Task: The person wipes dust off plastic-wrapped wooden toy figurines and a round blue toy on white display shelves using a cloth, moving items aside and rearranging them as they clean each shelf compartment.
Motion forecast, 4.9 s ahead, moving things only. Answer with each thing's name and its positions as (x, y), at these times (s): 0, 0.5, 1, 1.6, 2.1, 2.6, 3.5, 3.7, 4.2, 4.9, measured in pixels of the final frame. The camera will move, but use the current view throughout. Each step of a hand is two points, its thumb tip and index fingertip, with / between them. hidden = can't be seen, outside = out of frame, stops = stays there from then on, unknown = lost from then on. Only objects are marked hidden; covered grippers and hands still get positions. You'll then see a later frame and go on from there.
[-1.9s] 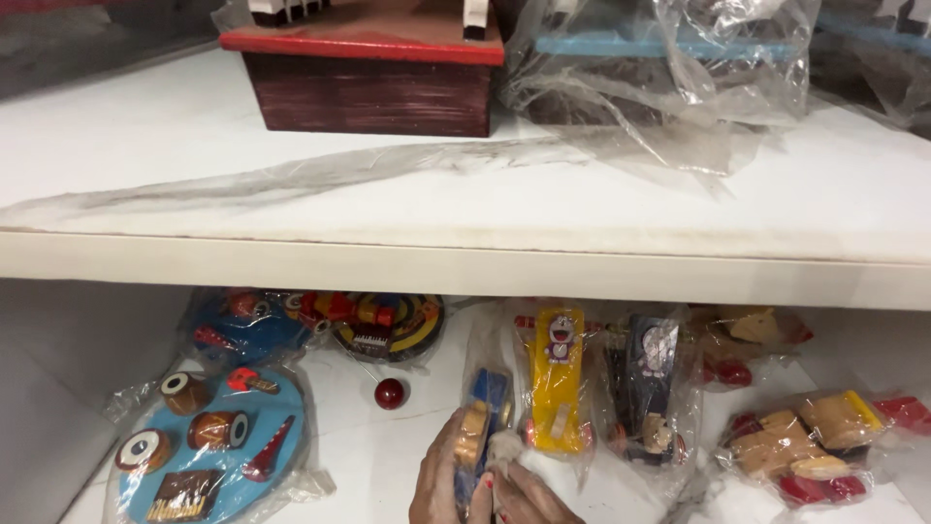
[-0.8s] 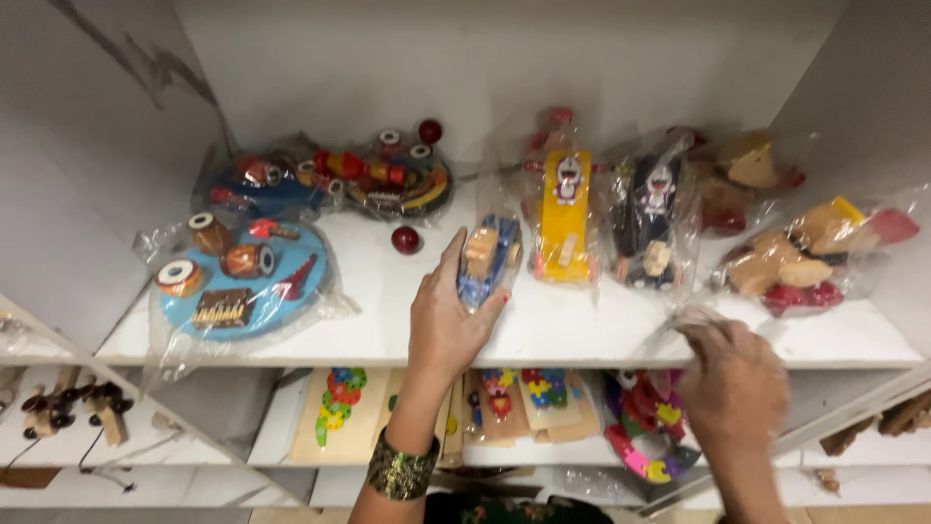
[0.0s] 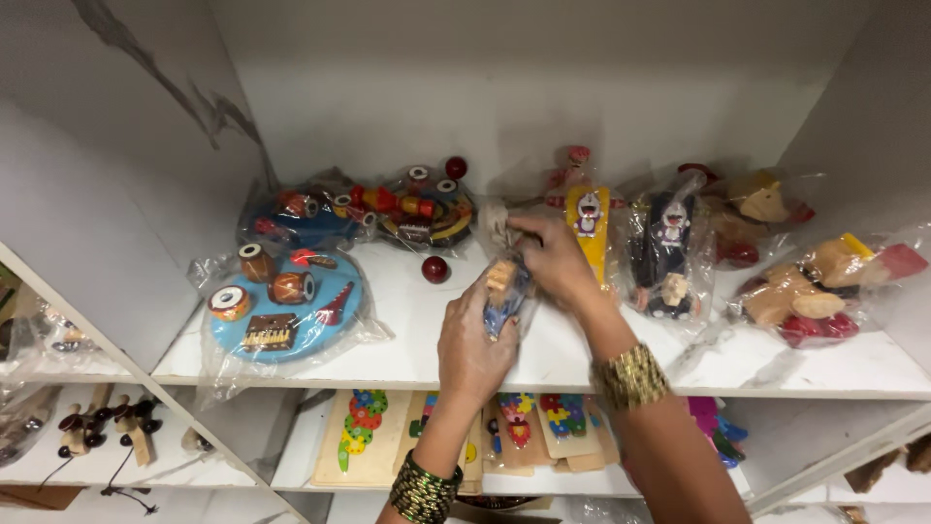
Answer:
blue wooden toy vehicle in plastic wrap: (503, 294) (494, 286) (492, 305) (494, 315) (494, 283) (498, 288) (469, 292) (481, 294) (482, 291) (489, 296)
beige dusting cloth: (499, 224) (522, 272) (530, 278) (471, 267) (525, 288) (520, 289) (525, 279) (538, 250) (547, 360) (543, 383)
left hand: (508, 323)/(486, 266) (507, 308)/(482, 263) (505, 323)/(480, 263) (508, 322)/(487, 279) (486, 301)/(471, 256) (473, 293)/(474, 253) (487, 311)/(474, 287) (490, 316)/(476, 282) (455, 285)/(441, 254) (518, 305)/(463, 244)
right hand: (520, 244)/(506, 219) (530, 304)/(514, 280) (534, 341)/(527, 289) (492, 271)/(480, 240) (522, 341)/(511, 313) (511, 329)/(514, 291) (484, 308)/(501, 258) (511, 241)/(512, 217) (510, 302)/(529, 292) (527, 321)/(531, 317)

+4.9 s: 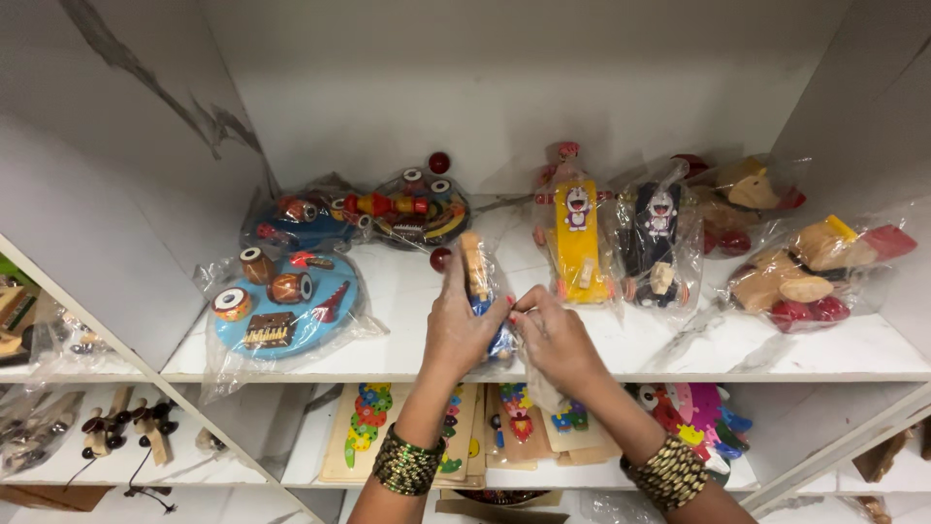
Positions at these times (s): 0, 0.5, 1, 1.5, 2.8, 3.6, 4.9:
blue wooden toy vehicle in plastic wrap: (482, 291) (486, 272) (480, 273) (487, 280) (479, 271) (485, 267) (497, 267)
beige dusting cloth: (538, 376) (516, 264) (500, 261) (504, 224) (520, 305) (674, 329) hidden
left hand: (510, 299)/(456, 242) (491, 289)/(474, 238) (482, 284)/(467, 232) (486, 278)/(474, 226) (510, 283)/(475, 239) (511, 286)/(482, 238) (486, 270)/(476, 227)
right hand: (521, 315)/(525, 311) (487, 282)/(498, 241) (496, 272)/(485, 255) (488, 214)/(495, 191) (523, 331)/(513, 306) (646, 358)/(647, 324) (516, 299)/(499, 267)

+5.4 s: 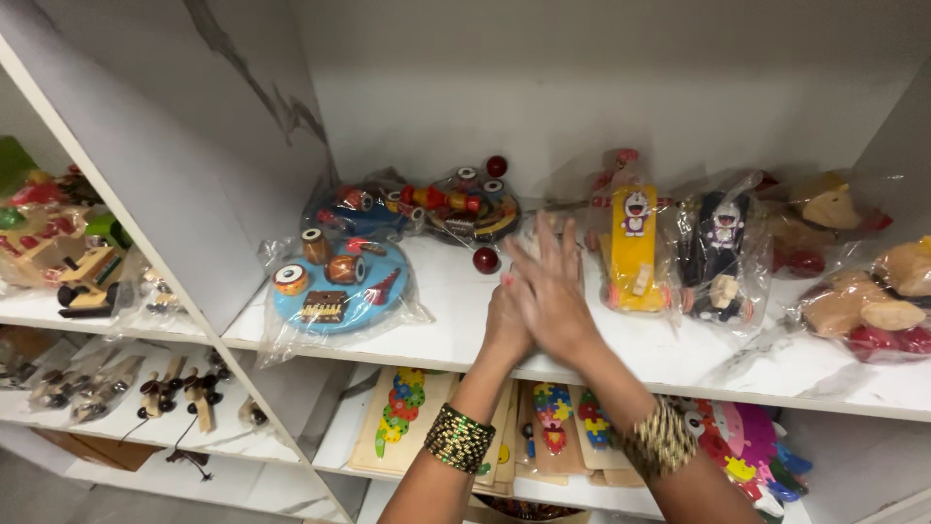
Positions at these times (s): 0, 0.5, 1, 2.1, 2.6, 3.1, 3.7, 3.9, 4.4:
beige dusting cloth: (545, 247) (551, 277) (556, 305) (617, 287) (544, 285) (609, 327) (575, 327) (569, 253) (562, 278)
left hand: (544, 272)/(543, 255) (528, 273)/(526, 230) (527, 263)/(528, 230) (539, 264)/(535, 244) (534, 266)/(533, 247) (591, 302)/(572, 247) (504, 262)/(503, 227) (507, 269)/(511, 234) (518, 277)/(526, 243)
right hand: (512, 272)/(508, 234) (549, 218)/(538, 208) (563, 322)/(548, 291) (620, 319)/(604, 264) (571, 338)/(560, 315) (606, 341)/(605, 330) (600, 334)/(586, 294) (579, 284)/(569, 242) (515, 312)/(531, 257)

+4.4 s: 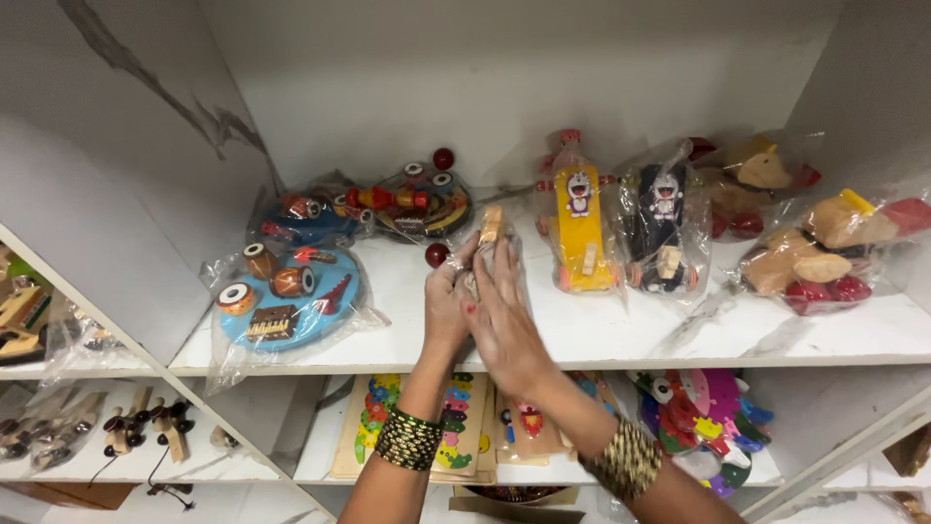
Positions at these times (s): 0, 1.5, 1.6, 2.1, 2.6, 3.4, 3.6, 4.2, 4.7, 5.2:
blue wooden toy vehicle in plastic wrap: (492, 255) (491, 269) (491, 267) (515, 243) (533, 214) (519, 213) stops
round light blue toy with miniature instruments: (288, 298) (288, 298) (288, 298) (288, 298) (288, 298) (289, 294) (301, 301) (472, 307) stops
beige dusting cloth: (512, 265) (530, 243) (527, 250) (535, 325) (537, 283) (436, 283) (468, 266) (569, 306) (550, 264) (430, 255)
left hand: (473, 269)/(478, 233) (469, 268)/(481, 238) (469, 268)/(479, 237) (496, 241)/(505, 208) (531, 189)/(521, 184) (327, 203)/(267, 207) (335, 221)/(278, 222) (509, 225)/(468, 207) (385, 233)/(418, 230) (365, 243)/(399, 226)
right hand: (469, 304)/(480, 248) (531, 248)/(527, 220) (524, 268)/(517, 232) (550, 356)/(520, 332) (517, 324)/(530, 287) (432, 317)/(433, 289) (447, 305)/(453, 263) (562, 344)/(565, 311) (548, 281)/(537, 272) (413, 287)/(415, 256)

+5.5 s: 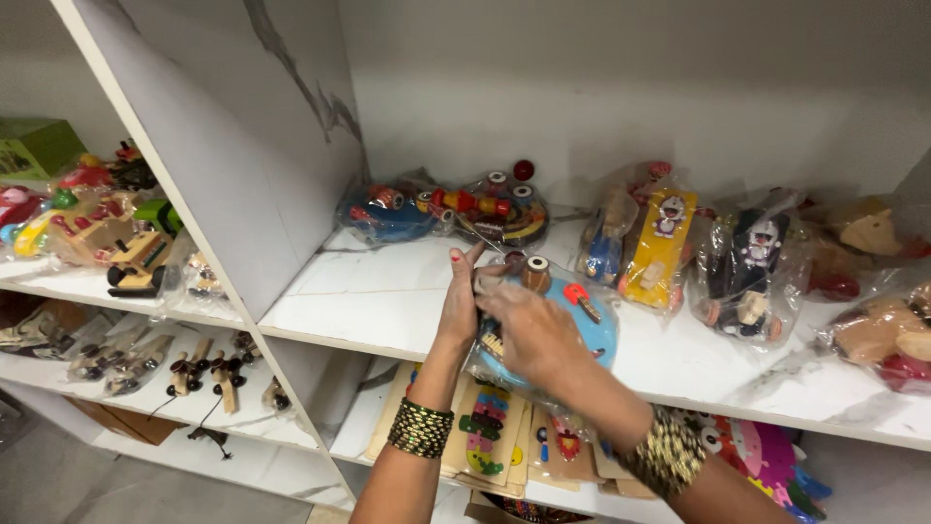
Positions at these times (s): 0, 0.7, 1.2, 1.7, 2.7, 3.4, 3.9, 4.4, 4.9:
round light blue toy with miniature instruments: (545, 323) (555, 319) (557, 326) (556, 329) (557, 326) (558, 322) (547, 319) (537, 319) (575, 257)
beige dusting cloth: (498, 282) (491, 285) (538, 263) (625, 323) (503, 345) (527, 307) (577, 270) (579, 268) (506, 259)
left hand: (449, 242)/(487, 233) (531, 301)/(524, 271) (528, 291)/(521, 267) (525, 294)/(520, 269) (522, 294)/(520, 270) (525, 294)/(506, 269) (530, 286)/(498, 286) (517, 271)/(515, 244) (551, 282)/(539, 244)
right hand: (513, 330)/(481, 301) (486, 331)/(472, 278) (541, 244)/(529, 239) (653, 341)/(636, 326) (525, 408)/(503, 372) (513, 377)/(529, 318) (562, 317)/(568, 284) (562, 330)/(567, 285) (538, 295)/(535, 251)

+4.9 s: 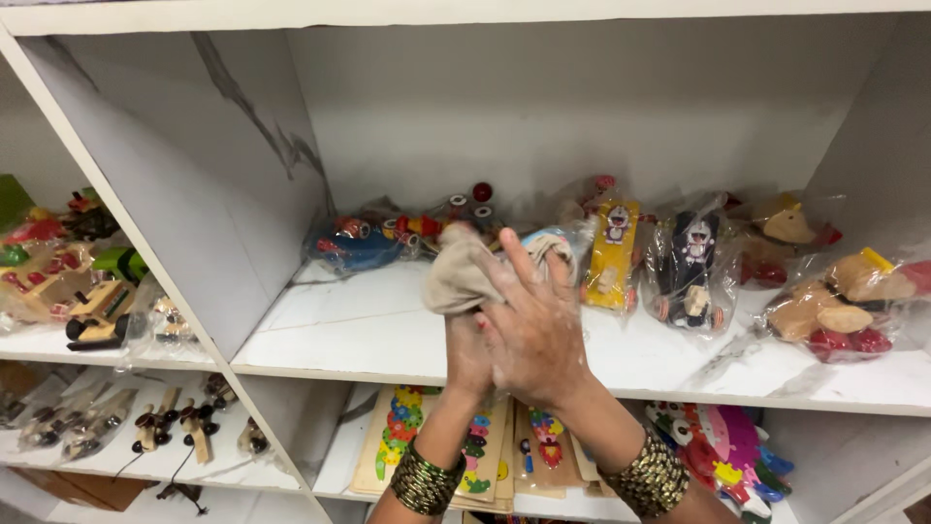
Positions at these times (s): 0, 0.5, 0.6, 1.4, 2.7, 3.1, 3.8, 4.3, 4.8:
round light blue toy with miniature instruments: (531, 269) (539, 299) (553, 275) (512, 297) (504, 305) (508, 308) (509, 307) (504, 306) (504, 300)
beige dusting cloth: (468, 277) (529, 226) (509, 237) (579, 241) (525, 255) (539, 233) (519, 356) (569, 307) (622, 340)
left hand: (513, 294)/(499, 261) (557, 318)/(544, 280) (548, 302)/(539, 274) (493, 304)/(483, 265) (447, 264)/(462, 258) (451, 262)/(468, 259) (448, 269)/(463, 265) (449, 271)/(466, 265) (442, 263)/(456, 256)
right hand: (501, 307)/(494, 267) (552, 265)/(543, 238) (517, 315)/(515, 270) (590, 228)/(570, 264) (535, 312)/(533, 279) (545, 269)/(542, 250) (532, 407)/(528, 376) (526, 361)/(562, 298) (621, 355)/(618, 348)

